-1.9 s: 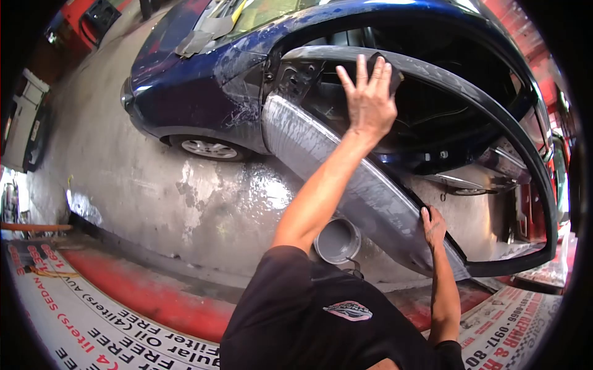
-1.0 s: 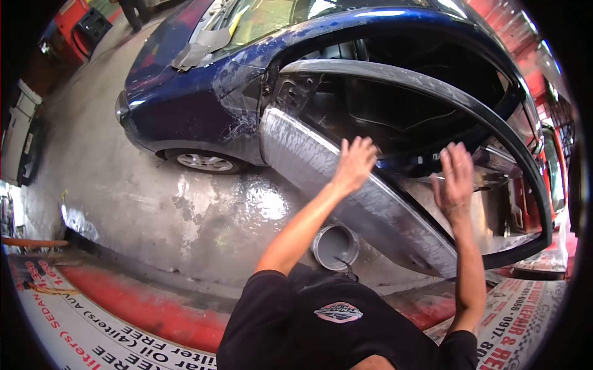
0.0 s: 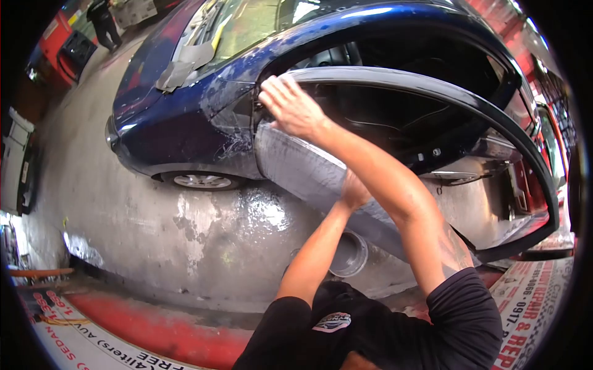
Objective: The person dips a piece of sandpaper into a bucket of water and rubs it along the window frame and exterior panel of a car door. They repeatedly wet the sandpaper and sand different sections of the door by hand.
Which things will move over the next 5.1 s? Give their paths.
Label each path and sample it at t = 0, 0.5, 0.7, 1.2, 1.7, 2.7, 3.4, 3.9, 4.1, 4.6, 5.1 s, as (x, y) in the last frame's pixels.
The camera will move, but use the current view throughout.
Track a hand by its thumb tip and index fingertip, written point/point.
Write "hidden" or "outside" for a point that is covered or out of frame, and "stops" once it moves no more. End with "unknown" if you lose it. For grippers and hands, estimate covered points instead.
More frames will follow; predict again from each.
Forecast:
dark folded sandpaper: (370, 162) (367, 156) (343, 134) (309, 84) (329, 88) (326, 88) (344, 89) (415, 98) (384, 94) (401, 97) (403, 97)
left hand: (380, 174)/(378, 159) (370, 160)/(363, 147) (352, 143)/(339, 128) (320, 87)/(305, 73) (343, 88)/(326, 75) (337, 90)/(323, 75) (356, 90)/(337, 76) (423, 115)/(416, 90) (397, 97)/(381, 78) (410, 108)/(402, 85) (416, 106)/(405, 84)
right hand: (276, 123)/(270, 89) (495, 128)/(509, 106) (510, 122)/(510, 111) (501, 112)/(503, 108) (502, 113)/(504, 112) (502, 108)/(505, 111) (502, 108)/(505, 112) (504, 111)/(506, 114) stops

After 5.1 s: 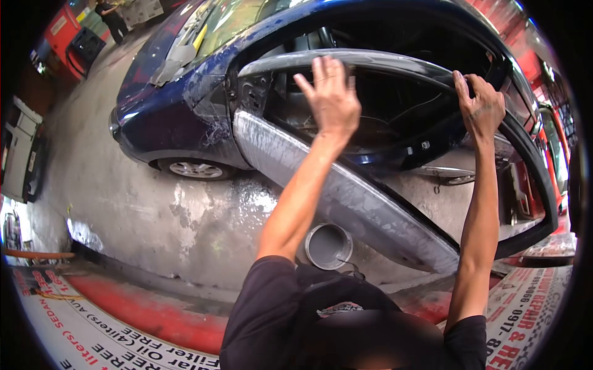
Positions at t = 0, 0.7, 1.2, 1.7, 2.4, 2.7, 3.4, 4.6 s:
dark folded sandpaper: (339, 71) (355, 75) (431, 89) (380, 79) (386, 78) (395, 83) (406, 82) (366, 76)
left hand: (353, 79)/(340, 59) (367, 80)/(355, 62) (425, 103)/(425, 74) (387, 89)/(382, 67) (391, 93)/(387, 64) (401, 99)/(400, 71) (404, 96)/(407, 70) (377, 89)/(367, 63)

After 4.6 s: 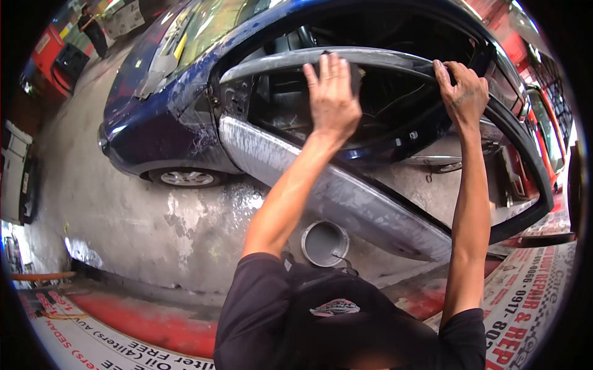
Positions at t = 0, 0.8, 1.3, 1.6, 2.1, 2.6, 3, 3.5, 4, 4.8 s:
dark folded sandpaper: (345, 72) (364, 73) (339, 64) (224, 101) (223, 218) (303, 178) (353, 174) (385, 64) (334, 58) (275, 64)
left hand: (356, 84)/(344, 60) (374, 86)/(364, 60) (344, 83)/(341, 55) (225, 106)/(225, 101) (216, 214)/(220, 212) (293, 180)/(294, 176) (348, 187)/(350, 179) (331, 150)/(327, 153) stops
right hand: (436, 66)/(445, 68) (436, 63)/(446, 67) (438, 63)/(444, 63) (380, 79)/(383, 39) (221, 153)/(214, 132) (306, 177)/(306, 166) (356, 183)/(354, 172) (381, 71)/(388, 64) (329, 62)/(329, 56) (277, 67)/(277, 59)

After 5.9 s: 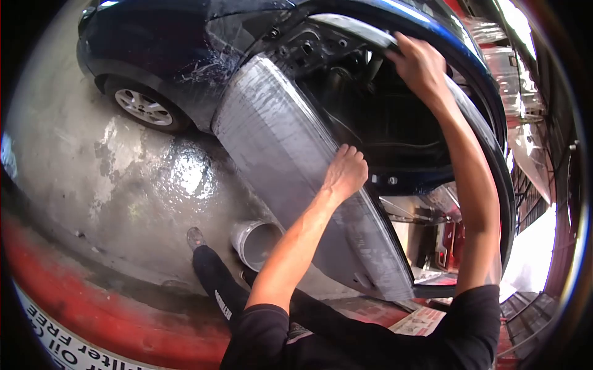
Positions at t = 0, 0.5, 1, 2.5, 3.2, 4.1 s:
dark folded sandpaper: (395, 48) (350, 34) (368, 43) (443, 100) (451, 108) (504, 195)
right hand: (387, 50)/(394, 38) (354, 33)/(355, 29) (368, 45)/(365, 35) (443, 97)/(446, 96) (451, 102)/(452, 102) (502, 192)/(503, 191)

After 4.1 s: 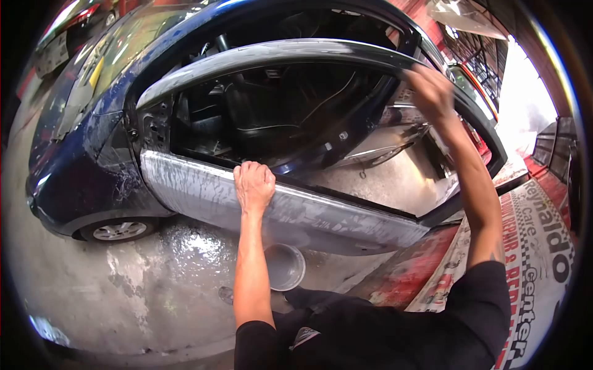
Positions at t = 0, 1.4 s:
dark folded sandpaper: (412, 79) (497, 138)
left hand: (268, 171)/(266, 172) (352, 170)/(340, 173)
right hand: (407, 78)/(407, 77) (499, 140)/(502, 138)

